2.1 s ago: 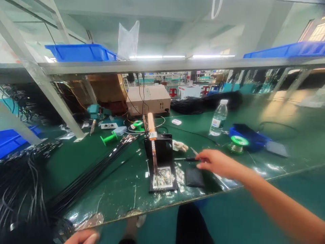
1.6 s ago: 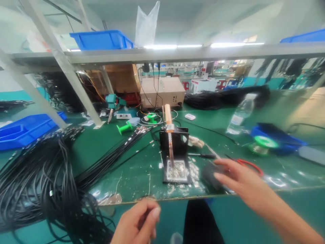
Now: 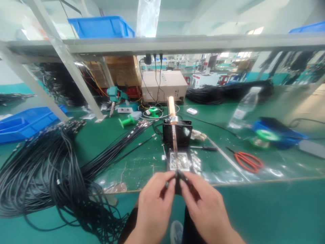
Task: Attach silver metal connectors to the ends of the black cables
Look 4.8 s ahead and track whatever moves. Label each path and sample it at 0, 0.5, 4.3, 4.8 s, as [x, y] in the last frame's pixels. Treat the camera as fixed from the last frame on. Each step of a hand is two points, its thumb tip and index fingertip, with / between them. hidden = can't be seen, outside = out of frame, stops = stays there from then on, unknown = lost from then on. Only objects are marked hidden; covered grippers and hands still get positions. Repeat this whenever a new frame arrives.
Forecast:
dark gray sponge pad: [178, 181] [177, 180] [208, 162] [208, 162]
left hand: [174, 181]/[177, 176] [170, 177]/[171, 173] [187, 215]/[192, 219] [192, 220]/[194, 234]
right hand: [185, 182]/[179, 175] [186, 178]/[182, 176] [201, 205]/[204, 229] [200, 210]/[206, 234]

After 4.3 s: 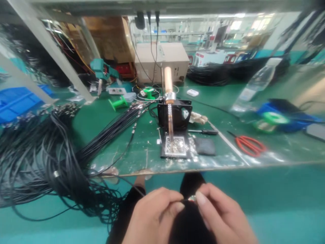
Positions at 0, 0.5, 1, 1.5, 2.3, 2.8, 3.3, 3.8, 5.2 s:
black cable with silver connector: [187, 200] [186, 205] [183, 207] [182, 201] [181, 198] [181, 199] [184, 204] [183, 205] [183, 202]
left hand: [180, 200]/[185, 204] [184, 206]/[185, 218] [182, 205]/[182, 217] [180, 201]/[181, 212] [180, 198]/[180, 210] [181, 197]/[180, 209] [182, 200]/[181, 217] [181, 204]/[182, 215] [181, 199]/[181, 212]
right hand: [195, 192]/[196, 213] [193, 197]/[198, 219] [189, 198]/[195, 219] [189, 194]/[195, 215] [187, 191]/[191, 210] [187, 194]/[190, 213] [187, 201]/[191, 221] [188, 199]/[189, 217] [188, 196]/[191, 216]

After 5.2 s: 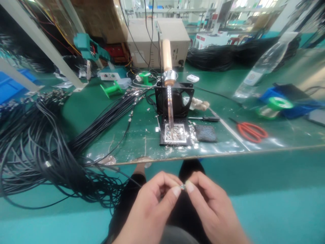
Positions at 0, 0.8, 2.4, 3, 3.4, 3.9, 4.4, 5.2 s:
black cable with silver connector: [182, 187] hidden hidden [178, 167] [178, 165] [174, 156] [172, 153] [174, 153]
short piece of solder wire: hidden hidden hidden [179, 180] [179, 176] [187, 163] [174, 159] [180, 155]
right hand: [187, 182]/[190, 200] [243, 168]/[240, 175] [287, 177]/[281, 172] [185, 183]/[182, 191] [184, 176]/[181, 183] [193, 165]/[194, 171] [181, 159]/[180, 165] [188, 159]/[185, 160]

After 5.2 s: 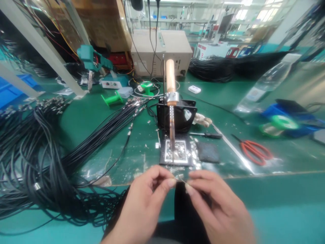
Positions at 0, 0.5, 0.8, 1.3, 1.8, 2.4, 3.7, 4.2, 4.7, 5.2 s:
black cable with silver connector: [177, 179] [176, 173] [176, 171] [174, 169] [174, 169] [174, 169] [174, 168] stops
short piece of solder wire: [183, 182] [179, 178] [179, 176] [177, 172] [177, 172] [177, 173] [176, 171] stops
left hand: [175, 176]/[175, 185] [176, 173]/[176, 180] [173, 171]/[174, 177] [171, 169]/[173, 175] [169, 169]/[173, 175] [169, 170]/[173, 175] [170, 167]/[173, 172] stops
right hand: [192, 188]/[189, 189] [189, 185]/[183, 187] [188, 182]/[182, 185] [185, 178]/[179, 179] [184, 178]/[179, 180] [182, 179]/[177, 179] [184, 174]/[177, 177] [184, 173]/[177, 175] stops

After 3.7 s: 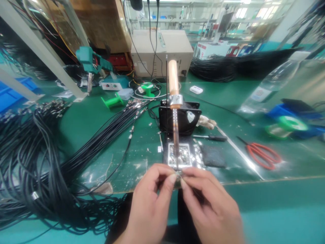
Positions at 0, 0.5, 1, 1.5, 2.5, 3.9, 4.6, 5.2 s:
right hand: [189, 182]/[182, 184] [189, 181]/[182, 183] [188, 181]/[181, 183] [188, 180]/[182, 182] [189, 186]/[184, 188] [184, 170]/[183, 175] stops

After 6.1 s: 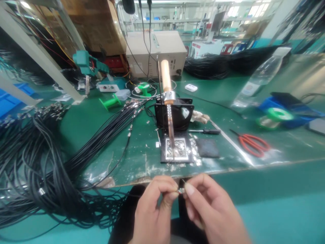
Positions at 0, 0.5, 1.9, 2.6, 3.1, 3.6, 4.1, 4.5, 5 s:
black cable with silver connector: [180, 191] [183, 203] [185, 208] [188, 212] [186, 218] [187, 222] [188, 225] stops
red-handled scissors: [251, 143] [251, 143] [251, 143] [247, 141] [251, 142] [225, 224] [207, 228] stops
left hand: [173, 191]/[177, 196] [175, 200]/[182, 209] [177, 199]/[179, 215] [181, 203]/[184, 218] [176, 206]/[181, 222] [175, 209]/[183, 229] [179, 212]/[185, 232] stops
right hand: [186, 180]/[190, 196] [186, 205]/[183, 203] [193, 198]/[189, 196] [252, 144]/[249, 138] [259, 143]/[255, 143] outside/[215, 232] outside/[215, 239] outside/[213, 237] outside/[219, 242]

